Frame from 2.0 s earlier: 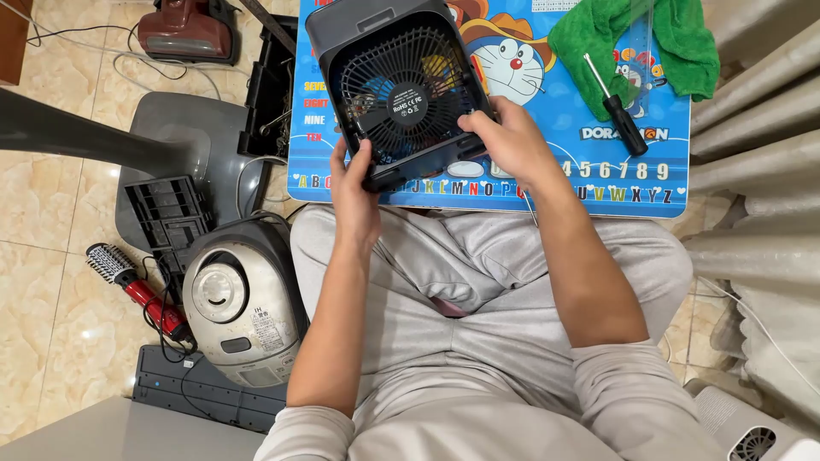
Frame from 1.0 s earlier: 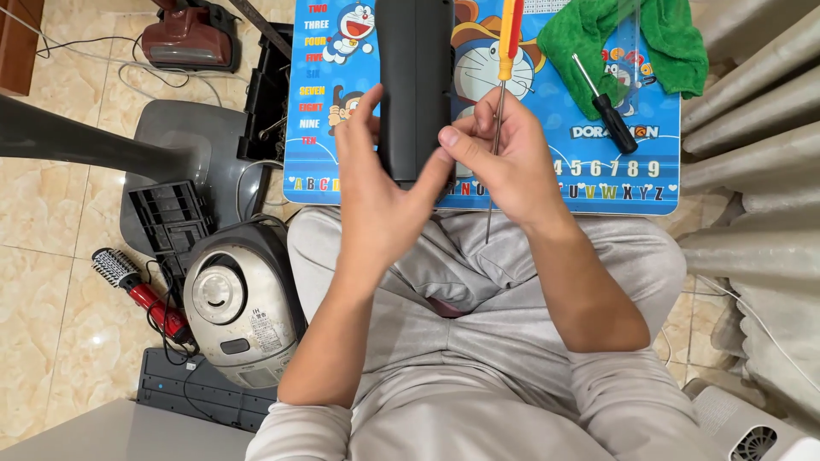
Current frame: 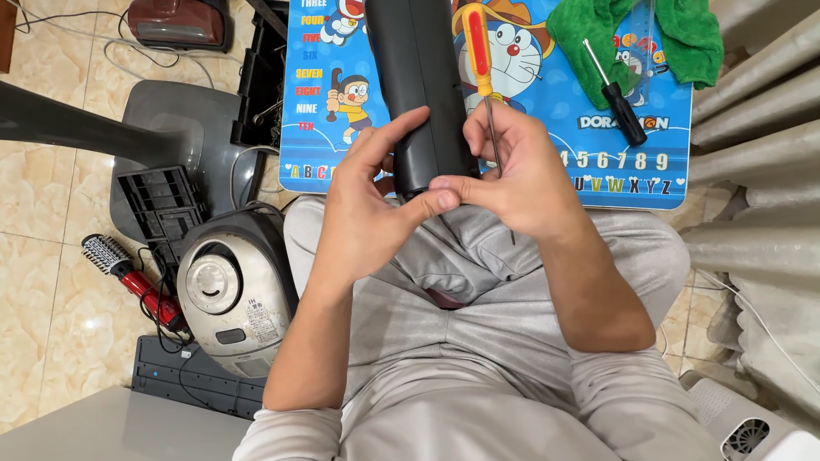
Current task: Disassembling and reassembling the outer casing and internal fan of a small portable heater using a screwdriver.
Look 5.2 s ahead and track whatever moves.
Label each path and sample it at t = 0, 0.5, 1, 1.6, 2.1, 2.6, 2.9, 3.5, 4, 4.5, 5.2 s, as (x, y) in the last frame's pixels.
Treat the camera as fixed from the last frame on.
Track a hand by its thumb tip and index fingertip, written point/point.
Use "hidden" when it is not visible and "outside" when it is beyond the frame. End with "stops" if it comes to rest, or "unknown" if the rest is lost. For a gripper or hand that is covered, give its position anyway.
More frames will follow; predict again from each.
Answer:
black heater body with translucent tank: (420, 90) (414, 89) (408, 89) (412, 94) (394, 83) (440, 69) (459, 72) (461, 69) (457, 74) (452, 64) (450, 58)
yellow and red screwdriver: (487, 102) (480, 110) (487, 105) (490, 100) (486, 104) (582, 39) (582, 46) (558, 67) (559, 69) (567, 65) (512, 95)
left hand: (462, 203)/(428, 117) (454, 206)/(424, 132) (408, 146)/(408, 111) (396, 139)/(347, 89) (401, 100)/(379, 52) (444, 146)/(412, 78) (458, 150)/(438, 81) (444, 103)/(428, 107) (439, 91)/(424, 96) (442, 133)/(415, 118) (431, 123)/(411, 105)
right hand: (440, 189)/(477, 155) (436, 200)/(480, 162) (432, 147)/(479, 158) (442, 154)/(493, 156) (434, 186)/(488, 165) (478, 112)/(544, 96) (486, 116)/(556, 105) (457, 116)/(533, 126) (458, 114)/(532, 128) (464, 112)/(530, 117) (439, 122)/(504, 160)

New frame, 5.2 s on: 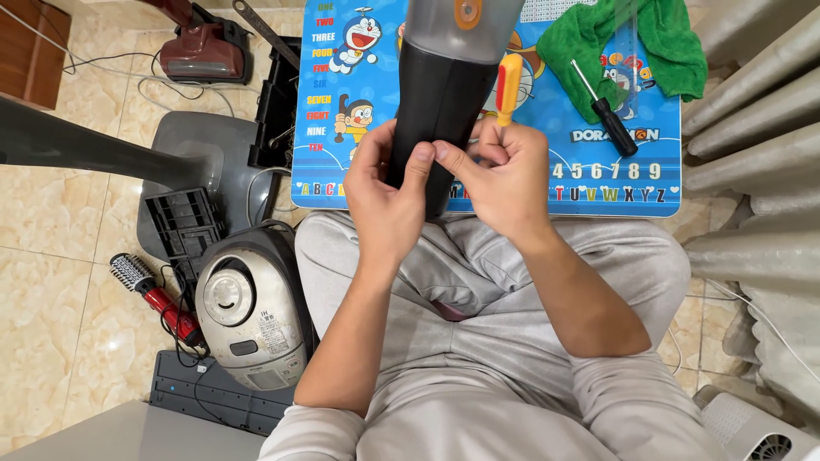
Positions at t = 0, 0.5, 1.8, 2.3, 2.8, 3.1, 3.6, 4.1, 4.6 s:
black heater body with translucent tank: (446, 83) (428, 89) (434, 93) (422, 95) (421, 85) (442, 65) (470, 53) (480, 50) (497, 47)
yellow and red screwdriver: (505, 115) (493, 115) (499, 114) (483, 119) (502, 108) (519, 112) (562, 83) (571, 82) (581, 82)
left hand: (429, 142)/(410, 127) (436, 144)/(407, 125) (442, 145)/(425, 140) (431, 144)/(410, 143) (441, 112)/(404, 98) (463, 115)/(433, 90) (508, 105)/(476, 77) (517, 95)/(480, 61) (505, 81)/(468, 44)
right hand: (437, 142)/(499, 175) (432, 147)/(501, 172) (445, 157)/(515, 166) (435, 156)/(503, 171) (436, 139)/(504, 165) (480, 120)/(507, 168) (525, 83)/(520, 82) (535, 74)/(526, 73) (552, 63)/(546, 78)

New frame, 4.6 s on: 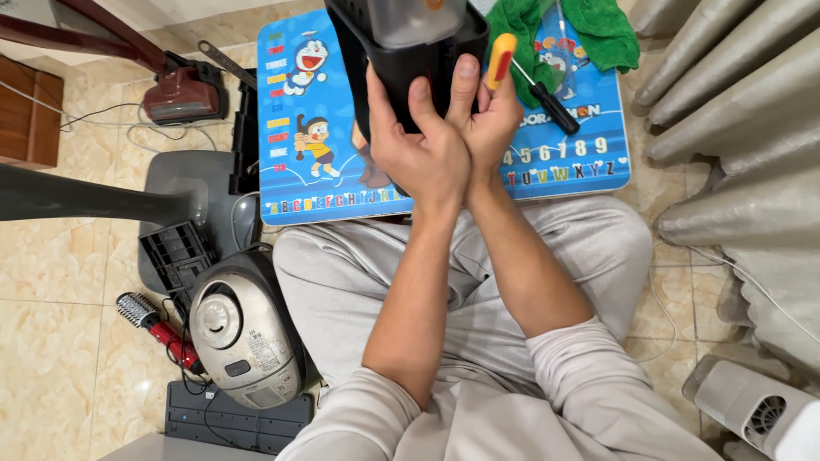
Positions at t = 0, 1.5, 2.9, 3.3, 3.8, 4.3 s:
black heater body with translucent tank: (407, 58) (300, 76) (223, 119) (231, 115) (236, 113) (244, 104)
black square casing frame: hidden (445, 73) (478, 81) (503, 73) (512, 81) (503, 80)
black fan in grille cage: hidden (374, 103) (343, 154) stops
yellow and red screwdriver: (495, 79) (523, 83) (587, 78) (637, 67) (645, 62) (647, 63)
left hand: (416, 87)/(377, 59) (296, 135)/(281, 107) (221, 166)/(231, 153) (211, 167)/(228, 156) (218, 167)/(235, 157) (219, 168)/(238, 165)
right hand: (462, 66)/(464, 80) (482, 75)/(495, 111) (561, 69)/(546, 92) (624, 54)/(579, 79) (645, 53)/(592, 67) (638, 60)/(602, 48)

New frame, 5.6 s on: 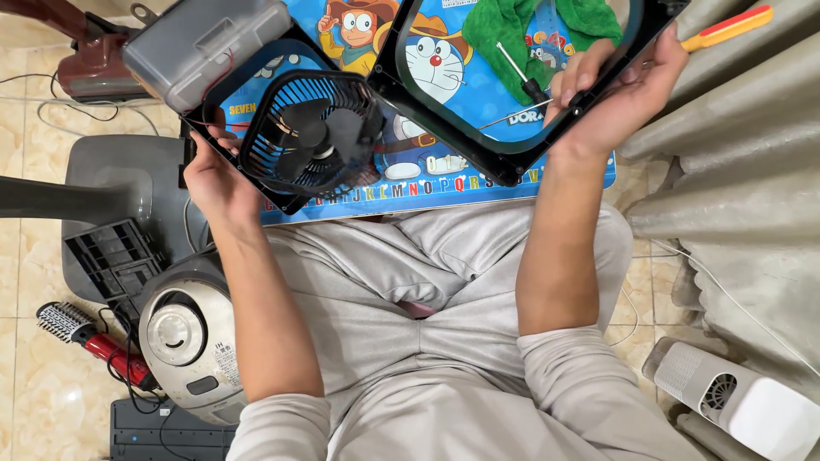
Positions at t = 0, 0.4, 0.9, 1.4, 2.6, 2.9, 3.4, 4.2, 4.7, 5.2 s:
black heater body with translucent tank: (231, 83) (254, 87) (257, 88) (253, 75) stops
black square casing frame: (519, 67) (513, 66) (518, 71) (498, 69) (569, 51) (599, 51) (607, 41) (567, 92) (539, 112) (533, 97)
black fan in grille cage: (311, 134) (307, 149) (294, 152) (286, 150) stops
yellow and red screwdriver: (687, 45) (683, 38) (685, 42) (655, 48) (712, 72) (740, 68) (741, 73) (739, 66) (691, 70) (688, 83)
left hand: (194, 132)/(213, 109) (209, 127)/(235, 118) (199, 123)/(218, 136) (433, 126)/(430, 110) (508, 129)/(501, 102) (468, 112)/(462, 79) (473, 126)/(462, 109) (446, 94)/(443, 100) (427, 97)/(453, 80) (444, 104)/(448, 69)
right hand: (676, 36)/(631, 45) (672, 28)/(625, 35) (676, 34)/(624, 41) (645, 41)/(596, 57) (695, 52)/(660, 55) (724, 45)/(692, 52) (727, 50)/(684, 65) (727, 73)/(670, 84) (674, 69)/(634, 93) (687, 74)/(647, 96)

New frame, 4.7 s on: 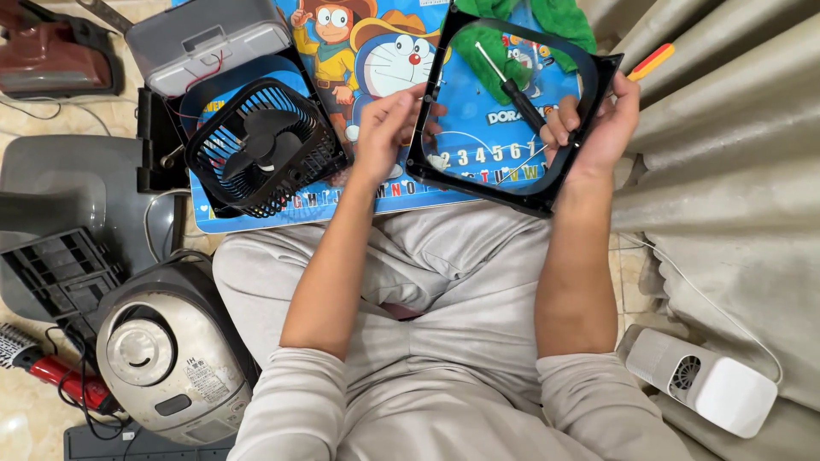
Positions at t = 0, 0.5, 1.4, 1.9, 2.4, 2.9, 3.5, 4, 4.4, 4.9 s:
black square casing frame: (510, 113) (503, 102) (497, 99) (496, 91) (493, 96) (493, 94) (483, 98) (457, 125) (408, 216) (415, 239)
yellow and red screwdriver: (635, 76) (632, 90) (534, 61) (500, 57) (544, 53) (543, 78) (761, 151) (709, 132) (587, 122) (548, 111)
left hand: (407, 98)/(430, 85) (423, 107)/(425, 76) (424, 105)/(424, 75) (424, 105)/(425, 77) (424, 105)/(424, 77) (423, 105)/(423, 74) (406, 108)/(404, 77) (397, 158)/(386, 121) (352, 249)/(354, 218) (360, 268)/(351, 235)
right hand: (621, 75)/(591, 95) (630, 83)/(600, 102) (497, 58)/(479, 70) (462, 61)/(453, 70) (515, 51)/(487, 62) (515, 78)/(489, 80) (775, 141)/(718, 109) (705, 106)/(661, 94) (590, 68)/(592, 55) (564, 88)/(562, 87)

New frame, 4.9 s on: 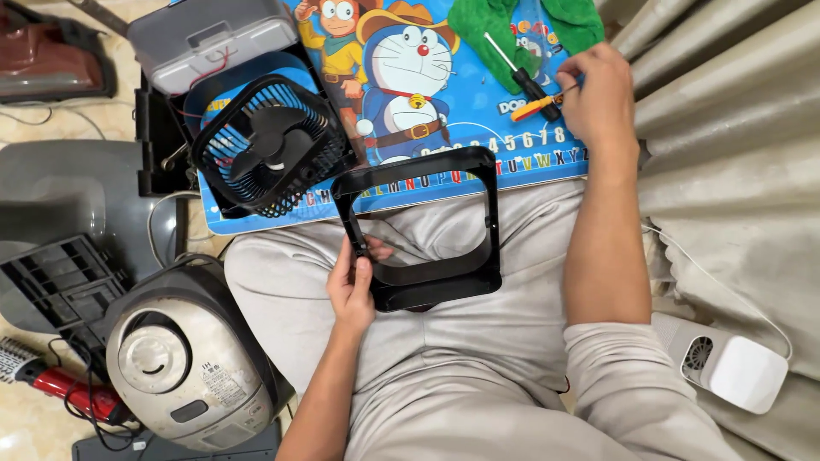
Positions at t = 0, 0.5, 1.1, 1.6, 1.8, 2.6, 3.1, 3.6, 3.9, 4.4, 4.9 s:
black square casing frame: (420, 230) (415, 220) (436, 124) (429, 112) (431, 113) (431, 111) (434, 112) (432, 111) (445, 133) (379, 251) (416, 262)
yellow and red screwdriver: (551, 101) (518, 112) (682, 143) (716, 71) (731, 37) (647, 60) (668, 69) (644, 66) (570, 62) (493, 57) (510, 62)
left hand: (366, 261)/(355, 228) (360, 258)/(352, 225) (393, 176)/(370, 143) (380, 153)/(351, 114) (383, 154)/(356, 121) (381, 153)/(356, 120) (384, 153)/(356, 118) (382, 154)/(353, 120) (394, 181)/(374, 139) (324, 279)/(331, 254) (331, 303)/(318, 260)
right hand: (567, 78)/(565, 77) (522, 68)/(517, 63) (725, 118)/(646, 126) (806, 67)/(700, 45) (780, 72)/(683, 76) (677, 88)/(599, 89) (698, 101)/(614, 93) (673, 92)/(596, 92) (718, 42)/(668, 61) (487, 108)/(493, 106) (474, 102)/(523, 123)

